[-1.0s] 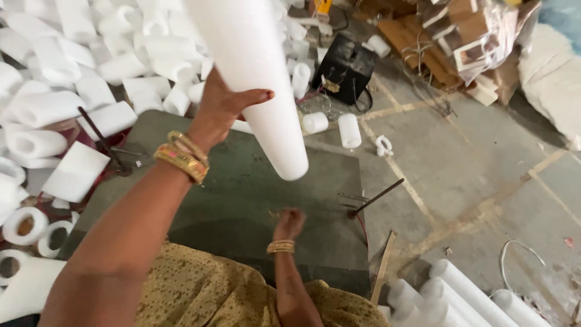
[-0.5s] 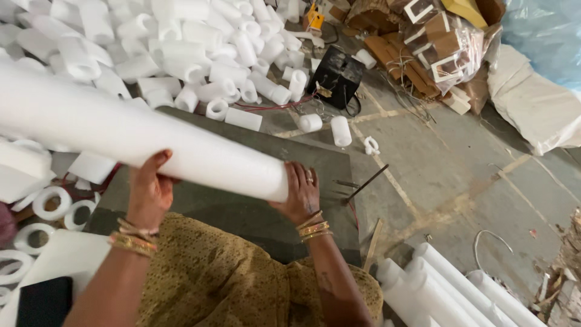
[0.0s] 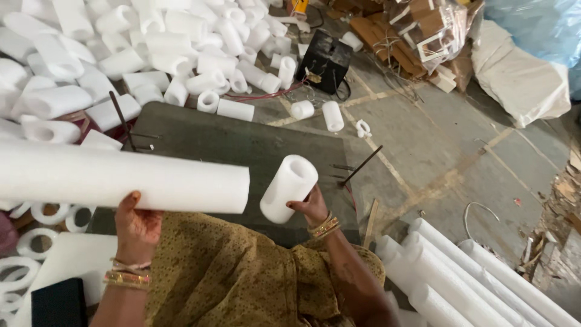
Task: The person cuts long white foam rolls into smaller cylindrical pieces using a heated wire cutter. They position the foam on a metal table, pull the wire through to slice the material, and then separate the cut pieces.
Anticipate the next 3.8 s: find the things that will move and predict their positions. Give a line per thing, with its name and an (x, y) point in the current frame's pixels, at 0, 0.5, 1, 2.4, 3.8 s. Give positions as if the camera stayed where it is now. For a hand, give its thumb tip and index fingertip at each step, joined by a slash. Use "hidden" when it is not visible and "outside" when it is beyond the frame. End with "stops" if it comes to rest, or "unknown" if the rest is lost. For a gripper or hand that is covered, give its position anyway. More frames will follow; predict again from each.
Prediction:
long white foam roll: (113, 178) (89, 204) (59, 202) (233, 85) (348, 67)
short white foam cylinder: (288, 189) (276, 187) outside hidden hidden
left hand: (137, 190)/(137, 184) (140, 216)/(138, 211) (141, 220)/(140, 211) (274, 166)/(226, 124) (307, 150)/(297, 109)
right hand: (287, 203)/(299, 169) (293, 200)/(301, 180) (266, 75)/(301, 28) (246, 214)/(274, 187) (264, 172)/(290, 167)

